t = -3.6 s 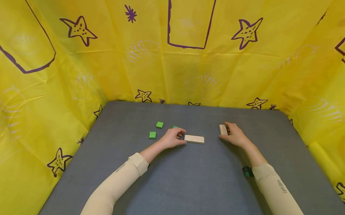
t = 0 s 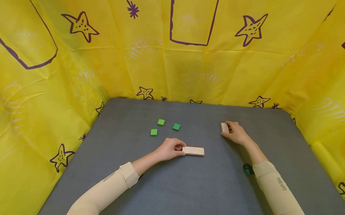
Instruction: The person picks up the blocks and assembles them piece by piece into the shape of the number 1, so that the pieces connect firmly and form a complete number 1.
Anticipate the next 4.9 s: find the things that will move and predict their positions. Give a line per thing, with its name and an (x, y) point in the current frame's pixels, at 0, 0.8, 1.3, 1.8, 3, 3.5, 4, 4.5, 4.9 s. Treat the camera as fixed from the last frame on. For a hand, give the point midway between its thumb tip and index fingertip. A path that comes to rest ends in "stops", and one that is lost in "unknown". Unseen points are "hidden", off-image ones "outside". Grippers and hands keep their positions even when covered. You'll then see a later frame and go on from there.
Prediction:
pale long wooden block: (194, 151) (194, 162) (194, 167) stops
left hand: (184, 152) (184, 163) (184, 169) stops

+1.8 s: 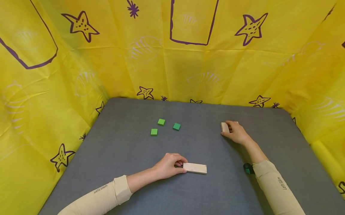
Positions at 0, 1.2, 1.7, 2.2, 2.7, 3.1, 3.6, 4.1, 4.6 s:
short wooden block: (225, 127) (225, 127) (225, 128) (225, 128) (225, 128) (223, 129) (220, 131) (216, 134) (212, 137)
right hand: (223, 128) (223, 128) (224, 128) (224, 128) (223, 129) (222, 130) (219, 133) (215, 136) (211, 139)

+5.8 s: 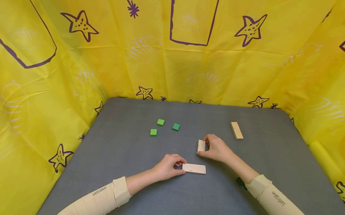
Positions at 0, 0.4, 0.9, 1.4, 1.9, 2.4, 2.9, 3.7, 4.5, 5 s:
short wooden block: (201, 146) (198, 150) (195, 153) (193, 155) stops
right hand: (199, 149) (196, 153) (193, 156) (192, 157) (193, 157) (194, 156) (196, 153) (221, 133) (242, 126) (242, 128)

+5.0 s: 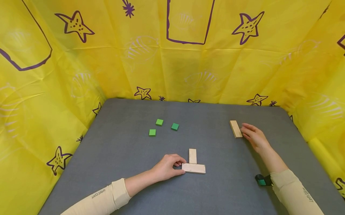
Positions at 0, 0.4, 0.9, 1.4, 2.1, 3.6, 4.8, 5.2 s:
tan long wooden block: (236, 129) (234, 129) (234, 129) (234, 128) (234, 129) (228, 130) (209, 133) (203, 134)
right hand: (241, 127) (236, 129) (237, 129) (237, 128) (235, 130) (228, 131) (209, 135) (203, 136)

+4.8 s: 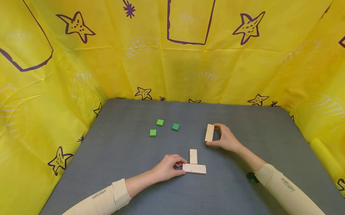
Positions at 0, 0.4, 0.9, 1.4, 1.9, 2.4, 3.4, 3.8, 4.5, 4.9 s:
tan long wooden block: (210, 133) (204, 135) (199, 136) (195, 137) (194, 139) (193, 139) stops
right hand: (209, 135) (203, 136) (198, 137) (194, 139) (193, 140) (192, 140) (193, 139) (193, 139) (194, 137) (193, 135)

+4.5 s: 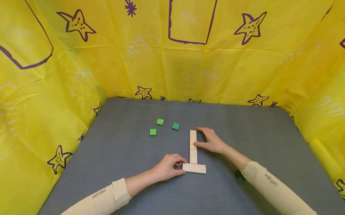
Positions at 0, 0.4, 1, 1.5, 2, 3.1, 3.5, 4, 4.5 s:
right hand: (194, 137) (193, 135) (189, 132) (184, 131) (180, 129) (175, 128) (175, 128) (176, 128) (179, 127)

